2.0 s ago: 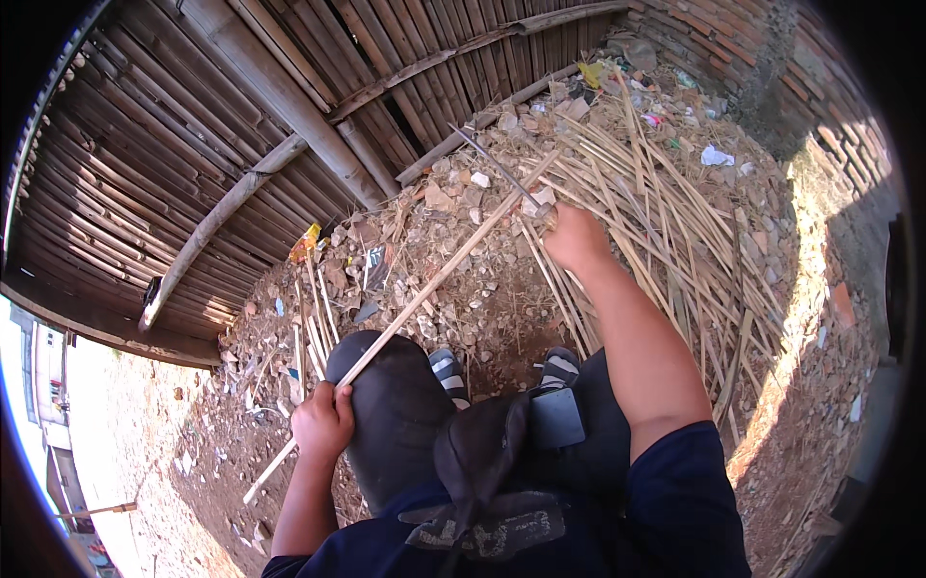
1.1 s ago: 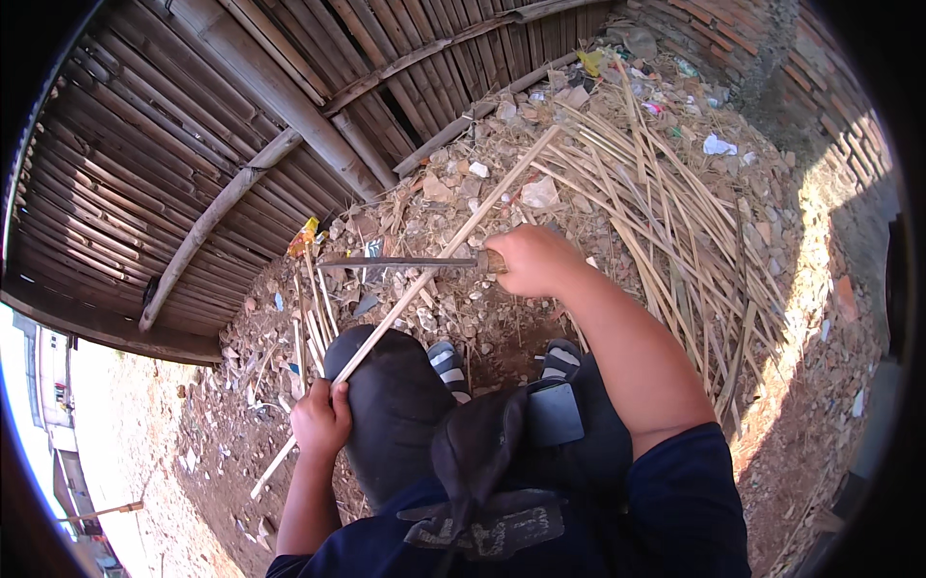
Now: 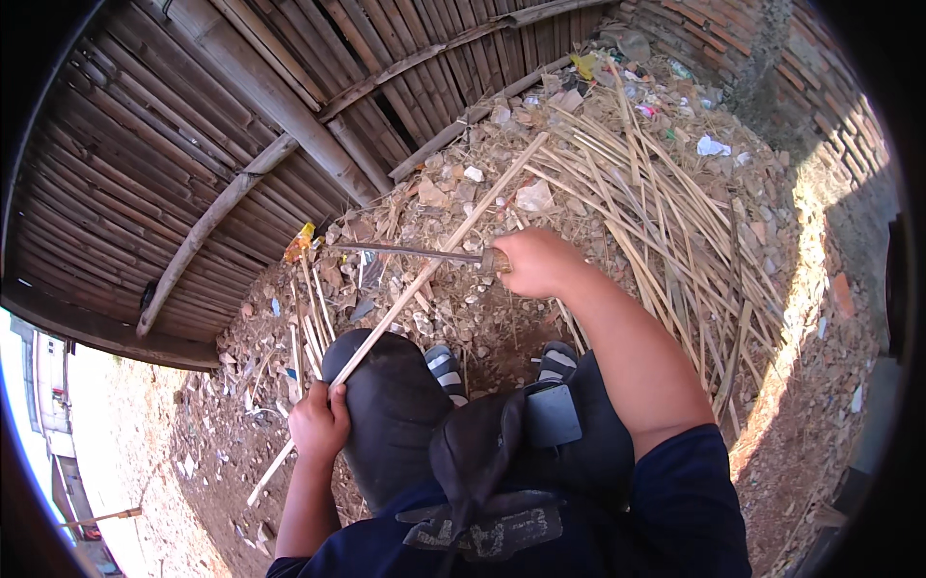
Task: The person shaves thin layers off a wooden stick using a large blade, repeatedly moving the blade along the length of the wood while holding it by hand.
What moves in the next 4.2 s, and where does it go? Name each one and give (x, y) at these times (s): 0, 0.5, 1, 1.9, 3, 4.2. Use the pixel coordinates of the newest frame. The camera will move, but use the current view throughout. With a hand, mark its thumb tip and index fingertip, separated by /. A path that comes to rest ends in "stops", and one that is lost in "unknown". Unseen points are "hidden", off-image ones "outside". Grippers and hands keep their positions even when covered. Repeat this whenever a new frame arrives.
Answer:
large machete blade: (427, 253) (445, 229) (450, 211) (474, 207) (481, 209) (454, 214)
right hand: (509, 278)/(502, 257) (523, 262)/(518, 243) (527, 255)/(519, 235) (545, 252)/(538, 233) (545, 251)/(536, 231) (532, 255)/(524, 234)

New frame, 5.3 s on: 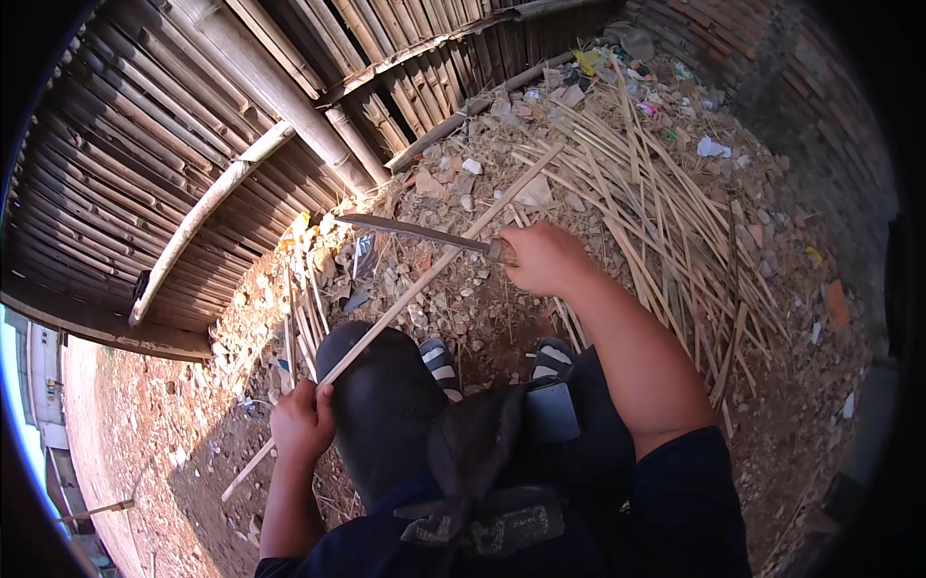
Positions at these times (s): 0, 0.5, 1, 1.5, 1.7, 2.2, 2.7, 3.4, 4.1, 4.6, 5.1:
large machete blade: (431, 236) (413, 240) (472, 192) (511, 177) (506, 173) (436, 224) (441, 213) (467, 193) (420, 245) (420, 245) (407, 255)
right hand: (520, 268)/(517, 246) (508, 266)/(495, 237) (525, 254)/(519, 241) (546, 225)/(549, 213) (541, 231)/(545, 215) (515, 259)/(514, 241) (514, 260)/(515, 243) (520, 249)/(519, 235) (505, 273)/(501, 252) (511, 269)/(504, 249) (498, 280)/(494, 266)

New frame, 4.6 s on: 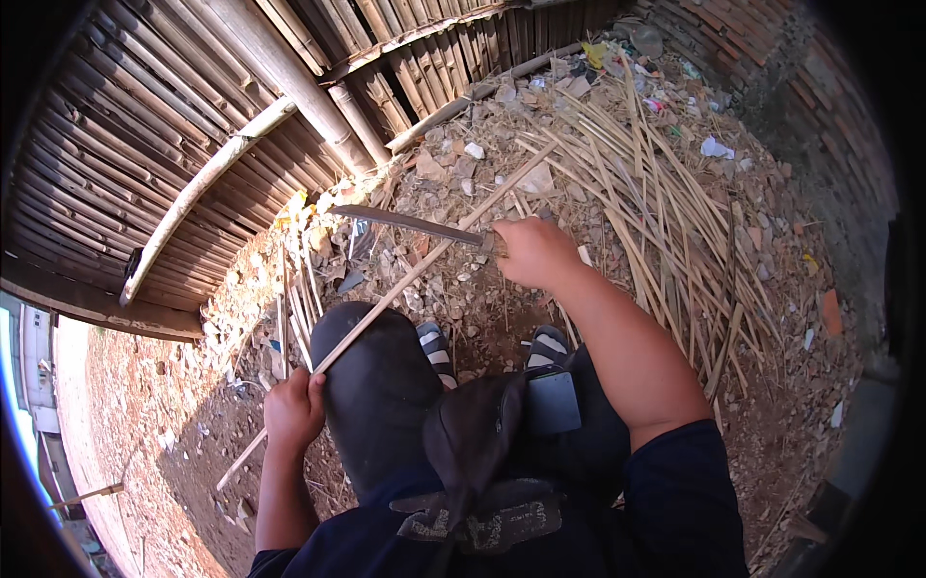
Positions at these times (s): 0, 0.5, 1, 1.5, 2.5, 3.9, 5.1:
large machete blade: (424, 227) (410, 237) (433, 206) (421, 217) (456, 179) (458, 188) (470, 191)
right hand: (516, 256)/(509, 235) (502, 267)/(499, 252) (518, 248)/(516, 231) (505, 255)/(508, 237) (530, 234)/(526, 218) (532, 249)/(525, 235) (557, 238)/(548, 221)

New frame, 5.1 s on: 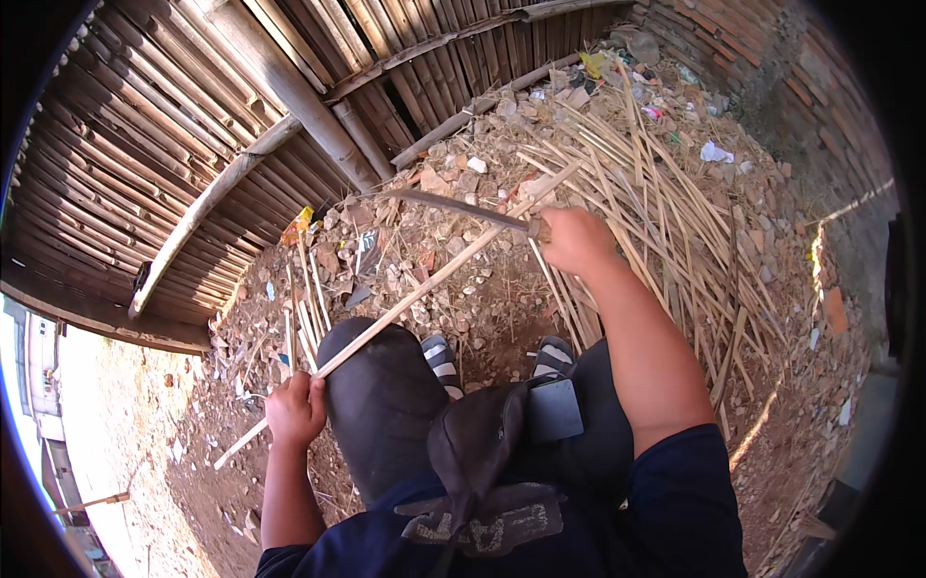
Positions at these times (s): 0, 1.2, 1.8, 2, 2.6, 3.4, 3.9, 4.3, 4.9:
large machete blade: (466, 208) (526, 191) (506, 198) (470, 212) (502, 204) (444, 235) (497, 178) (523, 158) (461, 217)
right hand: (552, 250)/(543, 234) (565, 242)/(556, 226) (566, 235)/(560, 220) (552, 246)/(541, 231) (574, 238)/(562, 222) (536, 253)/(523, 230) (567, 231)/(559, 209) (575, 224)/(570, 208) (557, 239)/(543, 215)

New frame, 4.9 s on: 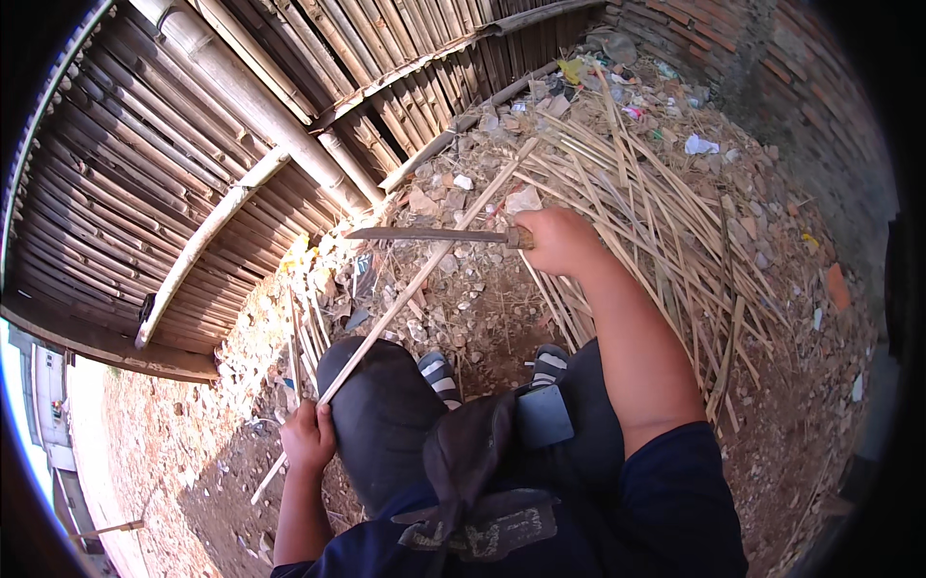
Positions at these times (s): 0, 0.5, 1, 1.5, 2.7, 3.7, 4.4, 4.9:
long thin bamboo stick: (389, 315) (393, 316) (401, 321) (390, 334) (382, 342) (389, 329) stops
large machete blade: (444, 234) (449, 215) (511, 172) (522, 180) (490, 195) (423, 273) (431, 265) (446, 237)
left hand: (323, 406)/(315, 419) (326, 400)/(317, 416) (328, 395)/(319, 410) (316, 405)/(308, 419) (301, 416)/(295, 430) (305, 414)/(299, 430) (303, 415)/(295, 430) (312, 409)/(303, 425)
right hand: (539, 248)/(524, 225) (533, 244)/(520, 222) (576, 221)/(572, 200) (567, 231)/(564, 213) (560, 235)/(551, 218) (516, 263)/(505, 255) (525, 261)/(510, 246) (531, 253)/(518, 235)

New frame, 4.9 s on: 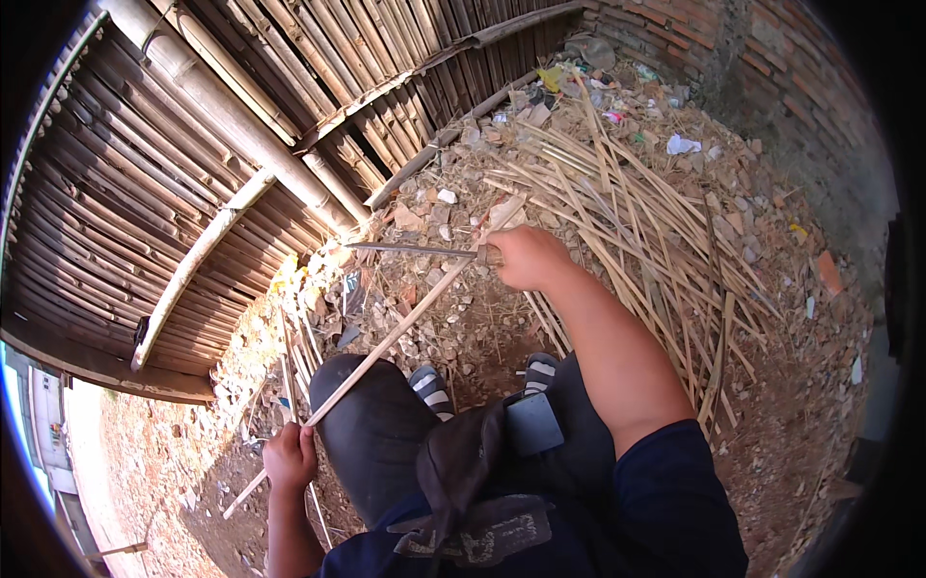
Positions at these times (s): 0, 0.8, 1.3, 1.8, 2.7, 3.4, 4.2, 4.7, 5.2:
long thin bamboo stick: (378, 351) (381, 343) (373, 342) (370, 354) (377, 342) (379, 344) (379, 339) (379, 342) (368, 318)
large machete blade: (430, 251) (426, 264) (451, 207) (498, 192) (448, 212) (440, 227) (414, 275) (433, 236) (549, 177)
right hand: (514, 264)/(501, 247) (515, 265)/(496, 250) (533, 246)/(526, 222) (557, 237)/(550, 217) (530, 250)/(517, 232) (521, 256)/(504, 234) (517, 270)/(497, 255) (521, 259)/(506, 243) (572, 230)/(577, 214)

